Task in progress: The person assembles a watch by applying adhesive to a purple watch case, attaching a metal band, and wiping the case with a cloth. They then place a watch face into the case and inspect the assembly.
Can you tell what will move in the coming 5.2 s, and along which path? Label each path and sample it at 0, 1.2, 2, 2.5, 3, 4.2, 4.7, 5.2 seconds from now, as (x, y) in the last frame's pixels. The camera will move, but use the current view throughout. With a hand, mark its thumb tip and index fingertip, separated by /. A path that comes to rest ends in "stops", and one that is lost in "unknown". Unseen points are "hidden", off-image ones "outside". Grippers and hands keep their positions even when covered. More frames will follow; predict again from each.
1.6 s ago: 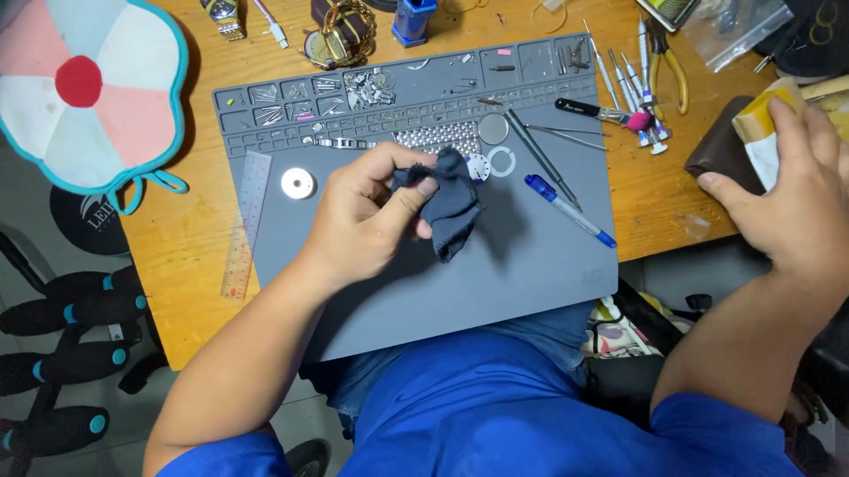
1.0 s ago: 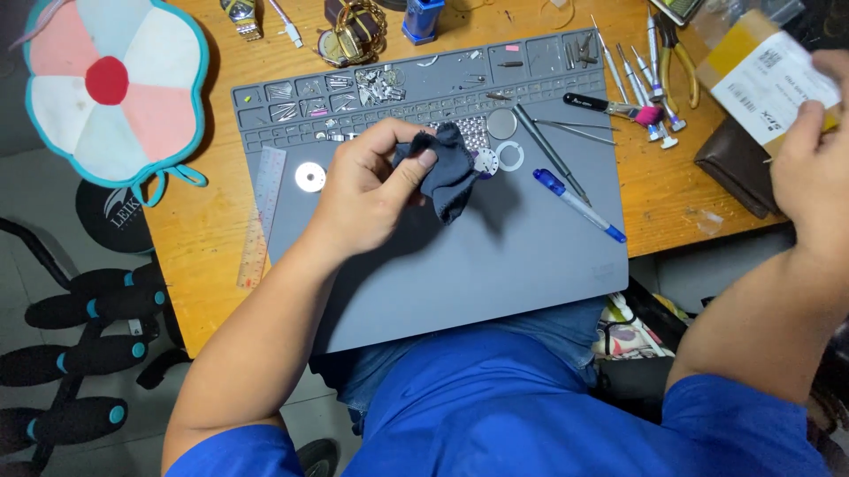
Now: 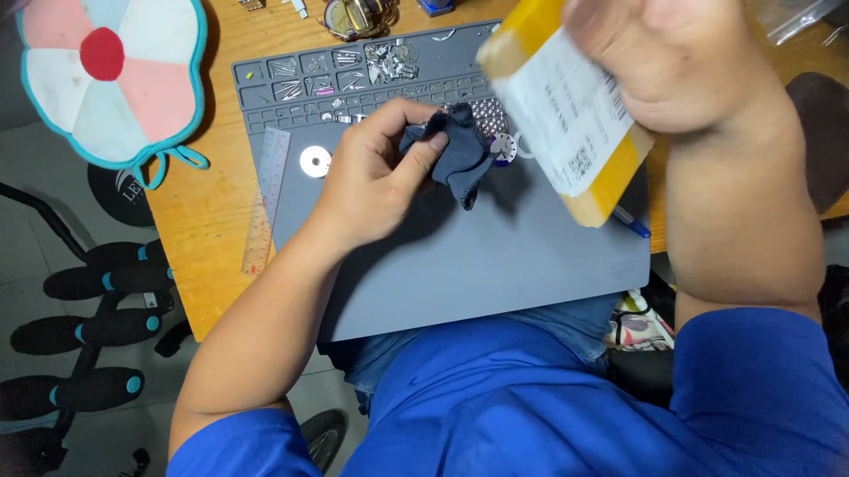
dark blue-grey cleaning cloth: (458, 152) (468, 171) (454, 140) (485, 164) (474, 158) (485, 140) (476, 143) (466, 132)
yellow cardboard parcel with white label: (565, 106) (546, 97) (671, 77) (706, 64) (778, 38) (794, 47) (794, 34) (794, 19)
purple and silver watch case: hidden hidden hidden hidden hidden (450, 134) (446, 130) (425, 128)
left hand: (440, 138)/(446, 127) (449, 155)/(459, 142) (423, 135)/(433, 103) (452, 161)/(467, 146) (453, 161)/(435, 157) (444, 144)/(450, 131) (443, 139)/(437, 134) (442, 137)/(434, 133)
right hand: (578, 16)/(565, 18) (446, 46)/(424, 90) (664, 0)/(643, 41) unknown

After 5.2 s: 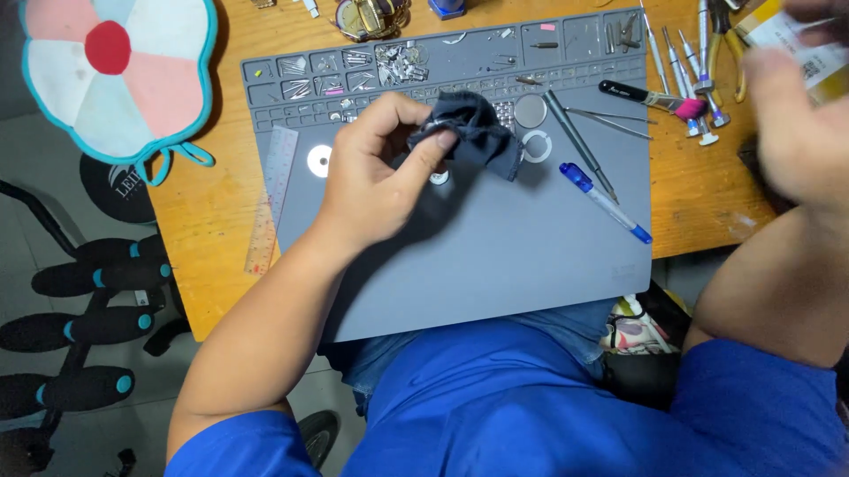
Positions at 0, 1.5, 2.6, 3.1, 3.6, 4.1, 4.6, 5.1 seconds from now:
dark blue-grey cleaning cloth: (474, 131) (502, 138) (503, 177) (495, 120) (492, 127) (476, 132) (477, 152) (461, 129)
purple and silver watch case: (432, 126) (482, 138) (498, 151) (494, 86) (501, 111) (477, 124) (484, 152) (471, 132)
left hand: (450, 136)/(441, 131) (463, 154)/(484, 122) (473, 159)/(476, 144) (434, 118)/(468, 108) (418, 110)/(444, 113) (457, 132)/(466, 119) (456, 139)/(463, 126) (419, 110)/(437, 114)
right hand: (764, 45)/(793, 10) (506, 133)/(513, 129) (505, 196)/(512, 181) (521, 106)/(515, 119) (528, 113)/(518, 118) (488, 152)/(504, 151) (482, 177)/(490, 168) (505, 152)/(489, 140)

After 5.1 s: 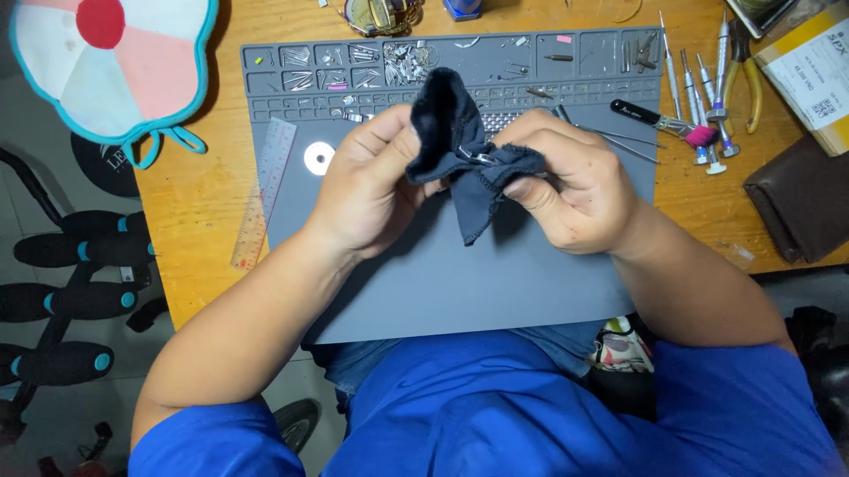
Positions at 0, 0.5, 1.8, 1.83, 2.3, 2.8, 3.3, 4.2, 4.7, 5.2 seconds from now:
dark blue-grey cleaning cloth: (464, 152) (480, 165) (498, 182) (495, 181) (485, 171) (487, 182) (490, 190) (489, 180) (494, 175) (481, 177)
left hand: (423, 128)/(441, 134) (460, 159)/(478, 126) (467, 176)/(492, 144) (466, 174)/(490, 142) (460, 168)/(473, 153) (467, 161)/(483, 134) (467, 169)/(488, 148) (458, 173)/(465, 162) (492, 211)/(490, 139) (488, 187)/(473, 148)
right hand: (508, 182)/(492, 165) (485, 193)/(510, 180) (517, 187)/(508, 188) (512, 187)/(506, 184) (492, 197)/(511, 185) (494, 192)/(506, 201) (499, 197)/(503, 190) (516, 149)/(505, 159) (515, 183)/(511, 154) (513, 166)/(494, 145)

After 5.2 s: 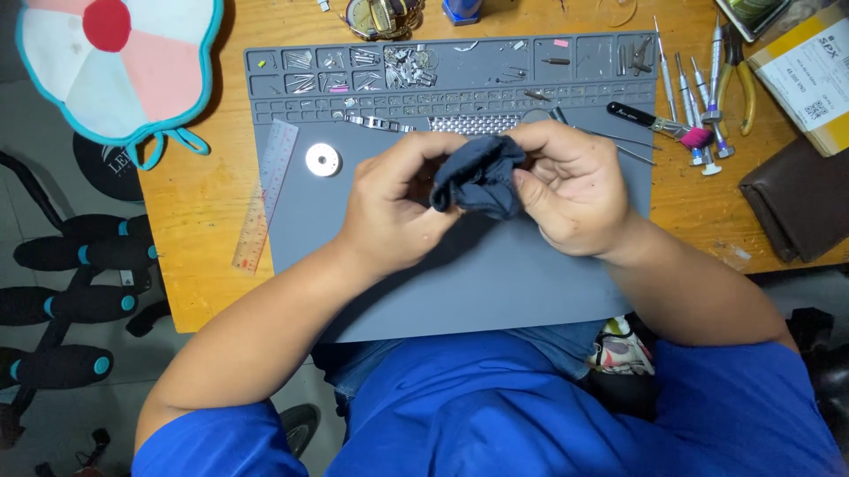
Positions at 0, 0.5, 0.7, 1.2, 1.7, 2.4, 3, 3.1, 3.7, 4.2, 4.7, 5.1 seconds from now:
dark blue-grey cleaning cloth: (479, 176) (478, 137) (476, 137) (493, 157) (532, 140) (517, 202) (645, 148) (707, 207) (727, 203) (743, 207) (580, 154) (544, 166)
purple and silver watch case: hidden hidden hidden hidden hidden (496, 176) (492, 178) (501, 239) (488, 234) stops
left hand: (486, 186)/(472, 148) (484, 182)/(464, 182) (478, 189)/(463, 191) (477, 186)/(464, 200) (476, 189)/(469, 173) (477, 194)/(479, 161) (476, 195)/(475, 190) (485, 247)/(475, 247) (516, 182)/(522, 158) (532, 180)/(538, 173) (535, 186)/(540, 176) (512, 188)/(522, 182)
right hand: (510, 165)/(492, 145) (496, 167)/(495, 132) (490, 201)/(495, 131) (483, 162)/(489, 140) (543, 136)/(524, 114) (513, 197)/(531, 178) (781, 130)/(749, 73) (821, 187)/(778, 160) (734, 189)/(726, 176) (739, 206)/(761, 181) (564, 150)/(571, 152) (543, 171)/(544, 165)

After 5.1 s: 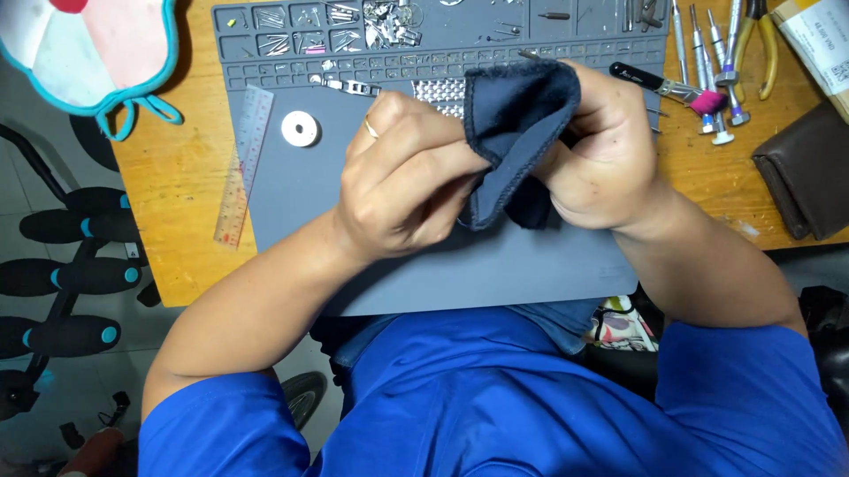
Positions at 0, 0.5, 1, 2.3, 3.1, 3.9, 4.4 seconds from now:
dark blue-grey cleaning cloth: (517, 133) (507, 138) (499, 125) (509, 123) (519, 121) (503, 116) (520, 122)
left hand: (473, 157)/(485, 150) (460, 174)/(486, 162) (461, 160)/(482, 145) (475, 155)/(476, 149) (482, 143)/(474, 135) (474, 135)/(462, 129) (480, 139)/(484, 138)
right hand: (514, 138)/(519, 132) (524, 165)/(505, 133) (497, 151)/(523, 126) (512, 156)/(507, 129) (504, 140)/(510, 102) (496, 143)/(514, 108) (509, 150)/(500, 102)

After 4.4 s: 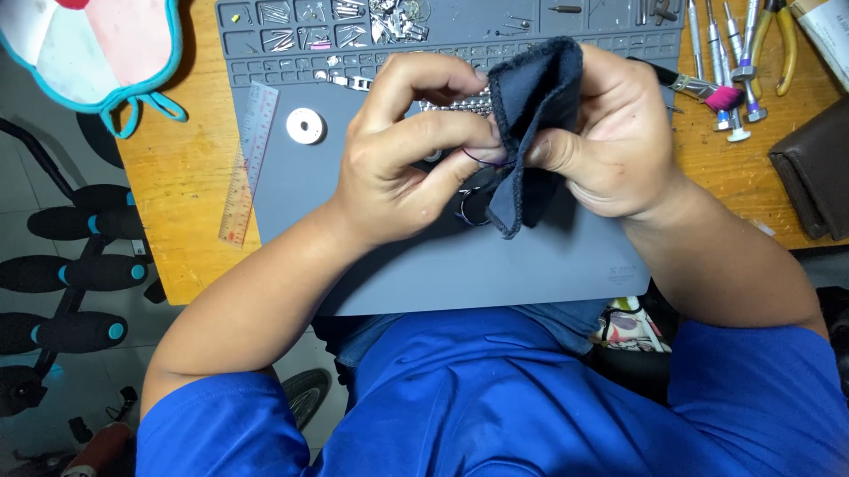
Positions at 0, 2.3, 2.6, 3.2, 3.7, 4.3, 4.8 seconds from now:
purple and silver watch case: (476, 205) (491, 188) (500, 171) (508, 86) (507, 76) (515, 66) (532, 88)
clear round watch crystal with purple rim: (486, 146) (536, 79) (531, 96) (562, 58) (541, 99) (524, 93) (530, 102)
left hand: (492, 137)/(496, 136) (483, 208)/(479, 170) (487, 178)/(475, 175) (497, 99)/(488, 98) (490, 89)/(498, 87) (496, 98)/(495, 76) (508, 105)/(517, 89)
right hand: (522, 148)/(513, 98) (528, 70)/(538, 73) (528, 81)/(537, 88) (562, 76)/(567, 73) (548, 105)/(552, 93) (531, 98)/(548, 63) (522, 106)/(538, 65)

